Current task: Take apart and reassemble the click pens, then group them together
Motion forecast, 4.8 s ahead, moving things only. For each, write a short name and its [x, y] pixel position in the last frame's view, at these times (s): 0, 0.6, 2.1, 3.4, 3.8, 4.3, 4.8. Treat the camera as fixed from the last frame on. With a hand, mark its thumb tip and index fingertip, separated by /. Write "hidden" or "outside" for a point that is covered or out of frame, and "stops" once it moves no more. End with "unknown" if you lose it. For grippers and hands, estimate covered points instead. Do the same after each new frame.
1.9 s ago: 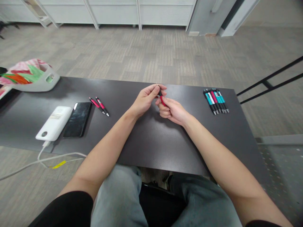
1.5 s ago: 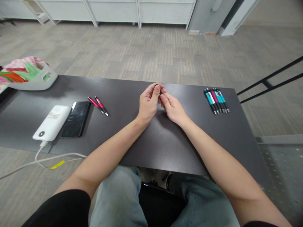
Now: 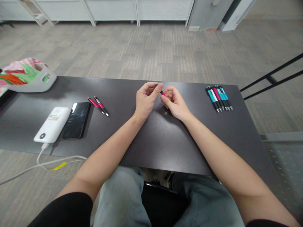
pink pen barrel: [165, 97] [164, 98] [170, 91] [168, 92] stops
black pen grip section: [160, 90] [160, 91] [139, 78] [143, 78] [144, 83] [151, 95] [150, 94]
left hand: [166, 81]/[159, 87] [168, 81]/[157, 88] [140, 73]/[137, 75] [143, 76]/[141, 72] [145, 78]/[141, 78] [152, 92]/[152, 89] [151, 98]/[153, 89]
right hand: [160, 95]/[163, 95] [161, 92]/[162, 99] [166, 87]/[168, 91] [164, 88]/[166, 92] stops

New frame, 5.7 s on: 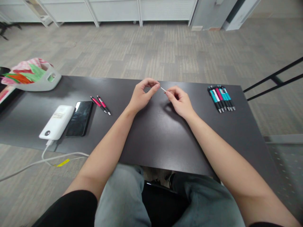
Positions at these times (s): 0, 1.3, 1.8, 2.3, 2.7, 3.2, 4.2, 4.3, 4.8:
pink pen barrel: [168, 93] [169, 92] [169, 92] [168, 92] [168, 93] [177, 86] [176, 88] [175, 88] [169, 94]
white ink refill: [163, 90] [166, 88] [166, 87] [165, 88] [164, 89] [158, 84] [158, 92] stops
small metal pen spring: [159, 86] hidden hidden hidden hidden hidden hidden hidden [155, 94]
left hand: [162, 84]/[157, 86] [155, 96]/[158, 93] [156, 96]/[160, 95] [155, 95]/[157, 93] [165, 91]/[163, 88] [158, 84]/[160, 84] [158, 100]/[159, 101] [157, 100]/[159, 100] [149, 86]/[153, 85]
right hand: [163, 91]/[165, 95] [166, 89]/[167, 93] [165, 89]/[167, 93] [165, 89]/[167, 94] [163, 91]/[166, 95] [176, 82]/[175, 84] [173, 84]/[174, 86] [170, 86]/[173, 87] [165, 92]/[168, 88]

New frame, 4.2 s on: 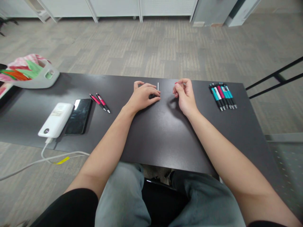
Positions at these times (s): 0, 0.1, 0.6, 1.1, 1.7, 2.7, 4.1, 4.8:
pink pen barrel: [177, 85] [176, 85] [170, 92] [172, 93] [176, 86] [167, 91] [168, 92] [170, 91]
left hand: [158, 98]/[160, 99] [158, 98]/[160, 98] [149, 83]/[154, 82] [156, 90]/[158, 89] [163, 98]/[164, 98] [149, 83]/[151, 83] [152, 86]/[152, 83] [154, 83]/[156, 83]
right hand: [174, 82]/[175, 84] [171, 84]/[173, 85] [165, 90]/[169, 85] [165, 97]/[169, 86] [169, 87]/[174, 78] [163, 100]/[160, 94] [170, 90]/[168, 89] [171, 92]/[172, 93]

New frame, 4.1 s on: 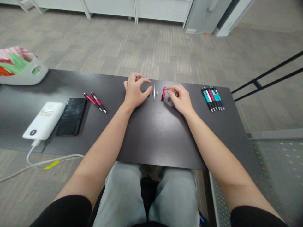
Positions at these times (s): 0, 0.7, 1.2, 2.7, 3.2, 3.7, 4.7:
pink pen barrel: [164, 94] [166, 93] [167, 88] [166, 88] [173, 84] [178, 82] [170, 87]
white ink refill: [154, 92] [154, 92] [154, 92] [154, 92] [158, 95] [164, 94] [154, 81]
left hand: [149, 87]/[149, 84] [151, 84]/[153, 84] [152, 83]/[153, 81] [158, 84]/[152, 85] [157, 100]/[153, 96] [155, 95]/[152, 97] [150, 79]/[144, 80]
right hand: [166, 92]/[165, 91] [167, 94]/[168, 94] [163, 90]/[163, 86] [162, 90]/[162, 87] [169, 83]/[170, 83] [175, 81]/[174, 78] [167, 87]/[165, 87]

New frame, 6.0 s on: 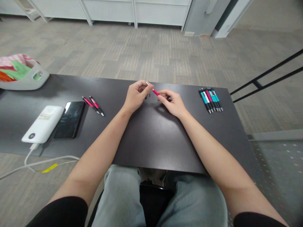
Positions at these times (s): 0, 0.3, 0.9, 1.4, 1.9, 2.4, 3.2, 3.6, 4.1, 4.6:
pink pen barrel: [159, 95] [158, 95] [162, 92] stops
white ink refill: [150, 86] [150, 86] [159, 78] [159, 79] [153, 84] [152, 85] stops
small metal pen spring: [150, 96] [150, 96] hidden hidden [145, 79] [145, 80] [146, 83] [146, 83] [145, 82] [148, 85]
left hand: [159, 83]/[149, 90] [159, 84]/[150, 90] [150, 96]/[150, 91] [153, 96]/[152, 93] [143, 76]/[144, 78] [142, 78]/[145, 78] [142, 81]/[147, 82] [142, 80]/[147, 81] [142, 78]/[145, 79] [147, 83]/[148, 78]
right hand: [154, 97]/[154, 96] [154, 97]/[154, 96] [159, 93]/[159, 91] [159, 93]/[159, 91] stops

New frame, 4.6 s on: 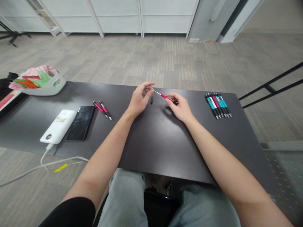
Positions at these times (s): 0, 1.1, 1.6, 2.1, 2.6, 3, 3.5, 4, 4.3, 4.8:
black pen grip section: [152, 100] [152, 90] [148, 86] [150, 87] [150, 87] [156, 90] [159, 94] [160, 96] stops
small metal pen spring: [154, 91] [159, 86] [156, 89] [157, 89] [157, 90] hidden hidden hidden hidden hidden
left hand: [153, 89]/[153, 85] [153, 94]/[152, 92] [151, 88]/[145, 84] [148, 85]/[146, 82] [150, 84]/[145, 83] [155, 89]/[151, 86] [160, 93]/[154, 93] [161, 94]/[155, 93] stops

